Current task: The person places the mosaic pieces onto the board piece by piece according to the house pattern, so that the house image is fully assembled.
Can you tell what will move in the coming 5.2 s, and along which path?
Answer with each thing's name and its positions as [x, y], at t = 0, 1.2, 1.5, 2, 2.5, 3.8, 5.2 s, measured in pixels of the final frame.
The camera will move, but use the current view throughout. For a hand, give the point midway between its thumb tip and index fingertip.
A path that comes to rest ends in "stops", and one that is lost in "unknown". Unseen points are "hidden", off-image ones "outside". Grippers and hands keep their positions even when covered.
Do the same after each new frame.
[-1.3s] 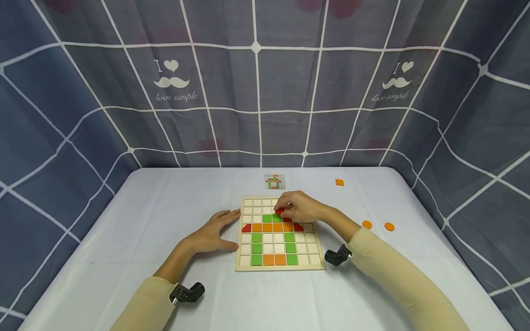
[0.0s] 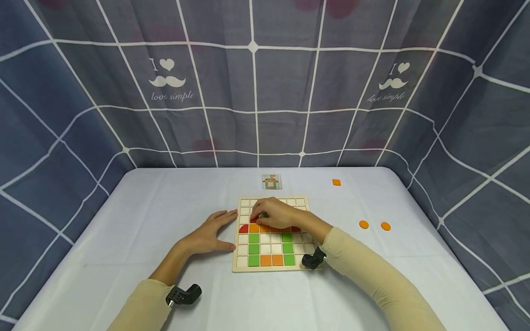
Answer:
orange square tile: [336, 182] [336, 182] [336, 182] [336, 182] [336, 182] [314, 188] [273, 210]
right hand: [250, 223] [293, 187] [306, 181] [323, 175] [338, 179] [313, 187] [271, 210]

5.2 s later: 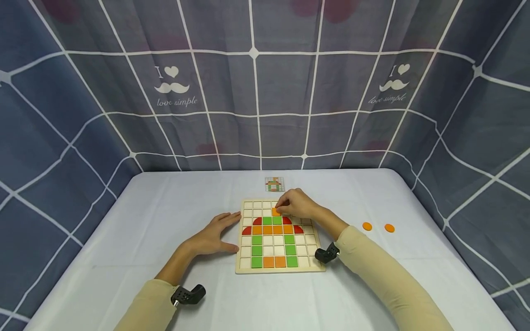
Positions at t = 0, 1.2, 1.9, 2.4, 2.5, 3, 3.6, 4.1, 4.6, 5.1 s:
orange round tile: [367, 226] [367, 226] [367, 226] [368, 225] [366, 224] [338, 214] [293, 204] [277, 203] stops
right hand: [274, 212] [319, 208] [363, 224] [369, 230] [367, 228] [340, 215] [293, 204] [276, 202] [273, 204] [285, 200]

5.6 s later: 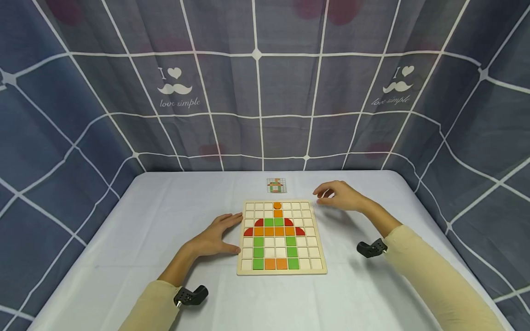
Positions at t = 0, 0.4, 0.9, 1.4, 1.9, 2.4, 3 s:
orange round tile: [391, 231] [391, 231] [392, 231] [385, 226] [334, 210] [311, 205] hidden
right hand: [315, 199] [357, 209] [389, 234] [384, 230] [335, 212] [309, 207] unknown

